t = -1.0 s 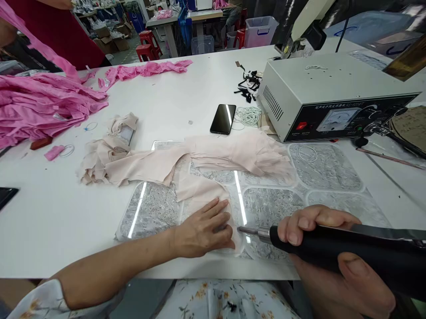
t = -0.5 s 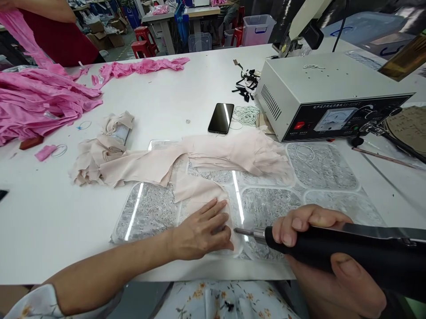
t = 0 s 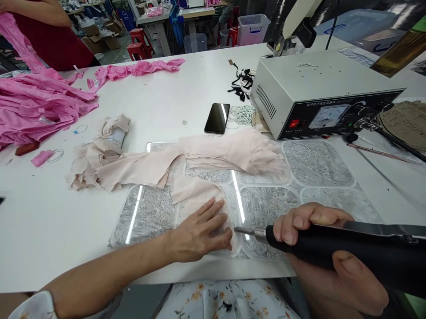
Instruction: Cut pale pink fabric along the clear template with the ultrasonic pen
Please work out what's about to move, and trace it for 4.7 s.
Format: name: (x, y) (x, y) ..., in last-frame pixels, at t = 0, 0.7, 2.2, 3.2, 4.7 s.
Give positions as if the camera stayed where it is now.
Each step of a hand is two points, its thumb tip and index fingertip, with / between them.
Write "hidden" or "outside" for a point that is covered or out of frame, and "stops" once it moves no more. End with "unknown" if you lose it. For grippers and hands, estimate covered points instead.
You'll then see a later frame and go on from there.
black ultrasonic cutting pen: (343, 247) (351, 247) (364, 242) (350, 238) (358, 239)
right hand: (341, 247)/(320, 223) (352, 249)/(326, 224) (360, 246)/(336, 222) (337, 237)/(321, 215) (356, 240)/(333, 219)

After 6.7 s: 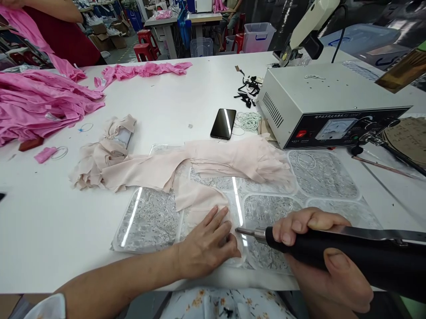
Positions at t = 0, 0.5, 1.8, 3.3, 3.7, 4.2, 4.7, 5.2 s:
black ultrasonic cutting pen: (339, 249) (342, 249) (337, 239) (336, 241) (327, 236) (320, 231) (323, 231) (392, 272)
right hand: (333, 249)/(319, 234) (335, 249)/(319, 234) (323, 235)/(311, 218) (315, 231)/(306, 219) (307, 224)/(302, 211) (302, 222)/(298, 211) (296, 216)/(296, 210) (383, 264)/(356, 243)

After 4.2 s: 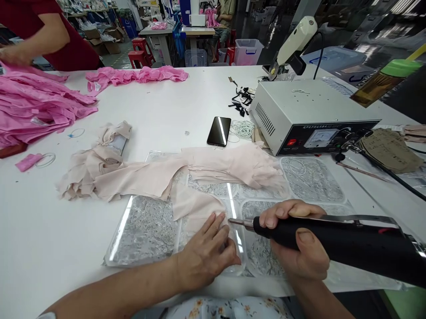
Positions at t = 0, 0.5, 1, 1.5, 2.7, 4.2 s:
black ultrasonic cutting pen: (317, 236) (319, 236) (381, 271) (395, 294) (386, 287) (408, 301)
pale pink fabric piece: (201, 218) (201, 217) (208, 221) (214, 227) (210, 225) (208, 246)
left hand: (242, 259)/(232, 245) (240, 257)/(231, 246) (238, 253)/(230, 247) (212, 232)/(224, 221) (215, 206)/(208, 217) (239, 227)/(236, 232)
right hand: (300, 227)/(296, 217) (294, 222)/(294, 216) (372, 264)/(348, 246) (390, 294)/(363, 266) (405, 288)/(382, 267) (401, 298)/(376, 268)

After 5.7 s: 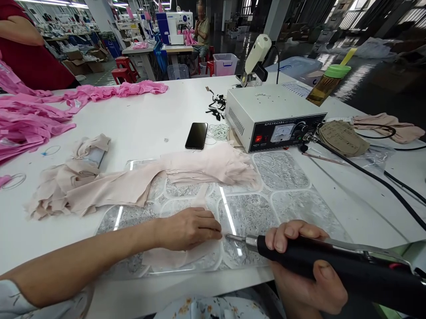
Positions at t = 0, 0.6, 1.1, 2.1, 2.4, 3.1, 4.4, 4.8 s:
black ultrasonic cutting pen: (328, 261) (327, 262) (322, 261) (315, 256) stops
right hand: (320, 260)/(306, 237) (329, 267)/(311, 244) (330, 267)/(310, 242) (334, 263)/(316, 237) (332, 265)/(313, 239) (325, 260)/(308, 238) (314, 254)/(304, 238) (310, 252)/(300, 240)

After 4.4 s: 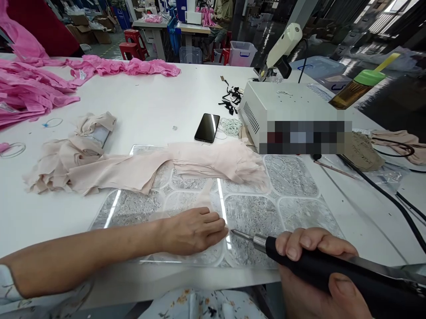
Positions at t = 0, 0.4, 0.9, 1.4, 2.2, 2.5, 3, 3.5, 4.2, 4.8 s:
black ultrasonic cutting pen: (339, 274) (340, 272) (341, 269) (333, 261) (319, 251) (321, 251) (324, 254) (334, 261) (333, 259) (326, 257)
right hand: (336, 271)/(325, 253) (334, 270)/(321, 254) (334, 265)/(320, 251) (334, 262)/(318, 249) (313, 248)/(302, 238) (318, 249)/(307, 236) (326, 255)/(311, 242) (333, 261)/(319, 249) (334, 259)/(322, 247) (331, 259)/(317, 244)

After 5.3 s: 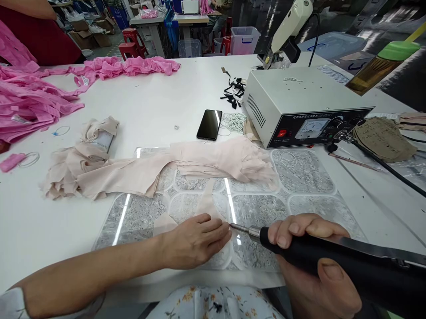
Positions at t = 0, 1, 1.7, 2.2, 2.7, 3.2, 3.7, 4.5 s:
black ultrasonic cutting pen: (333, 260) (349, 267) (335, 258) (322, 252) (321, 250) (334, 276) (340, 289) (343, 295)
left hand: (221, 241)/(232, 235) (220, 240)/(231, 234) (216, 257)/(224, 251) (210, 253)/(220, 246) (210, 244)/(219, 238) (208, 247)/(218, 242) stops
right hand: (327, 256)/(317, 243) (346, 266)/(329, 252) (326, 258)/(311, 238) (311, 248)/(299, 230) (312, 247)/(301, 231) (340, 279)/(317, 256) (349, 297)/(324, 271) (355, 307)/(330, 280)

